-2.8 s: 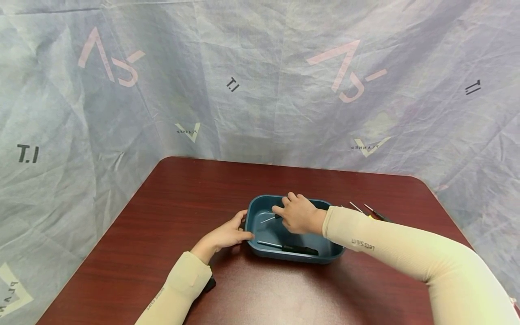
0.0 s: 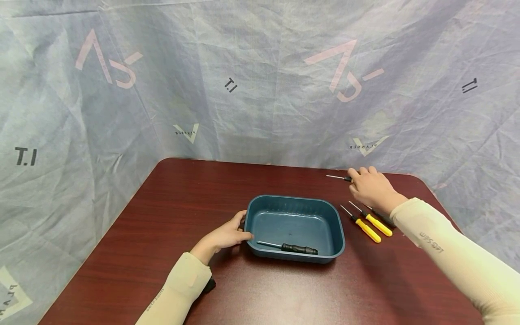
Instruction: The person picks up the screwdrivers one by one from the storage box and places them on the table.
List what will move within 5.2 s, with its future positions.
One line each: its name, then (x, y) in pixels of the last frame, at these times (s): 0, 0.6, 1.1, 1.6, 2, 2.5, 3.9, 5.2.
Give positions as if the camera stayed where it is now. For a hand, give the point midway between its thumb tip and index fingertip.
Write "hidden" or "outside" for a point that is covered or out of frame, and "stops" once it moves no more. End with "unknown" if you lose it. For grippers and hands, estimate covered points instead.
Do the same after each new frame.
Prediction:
yellow-handled screwdriver: (353, 181) (369, 180) (380, 185) (386, 189) (391, 196) (390, 204) (389, 211) hidden
right hand: (354, 182) (371, 183) (380, 185) (386, 190) (391, 196) (390, 204) (394, 209) unknown

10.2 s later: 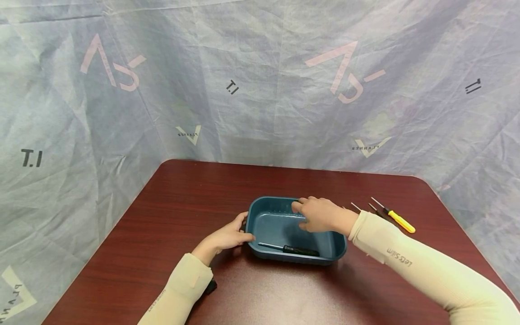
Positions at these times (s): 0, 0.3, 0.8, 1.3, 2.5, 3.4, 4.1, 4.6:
long black-handled screwdriver: (289, 249) (289, 249) (289, 249) (289, 249) (289, 250) (289, 249) (290, 244) (291, 232)
right hand: (298, 222) (293, 231) (290, 245) (291, 249) (290, 249) (288, 249) (287, 246) (288, 234)

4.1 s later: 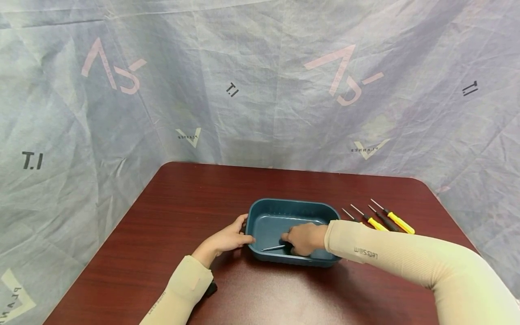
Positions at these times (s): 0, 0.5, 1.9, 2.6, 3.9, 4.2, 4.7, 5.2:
long black-handled screwdriver: (290, 246) (291, 233) (299, 216) (312, 203) (344, 185) (352, 184) (362, 184) (372, 184)
right hand: (287, 248) (288, 236) (299, 217) (313, 204) (346, 187) (353, 185) (362, 183) (372, 183)

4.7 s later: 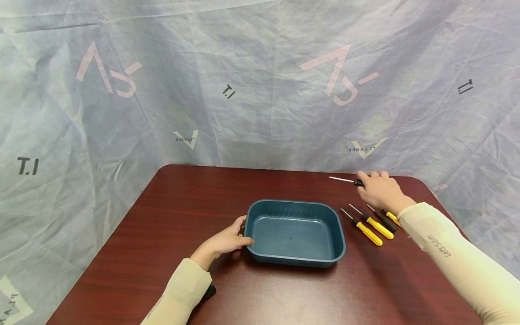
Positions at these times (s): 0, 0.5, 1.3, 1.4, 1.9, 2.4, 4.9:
long black-handled screwdriver: (359, 183) (370, 184) (384, 188) (386, 189) (396, 193) (402, 199) hidden
right hand: (359, 183) (370, 182) (385, 189) (387, 189) (398, 193) (405, 199) unknown

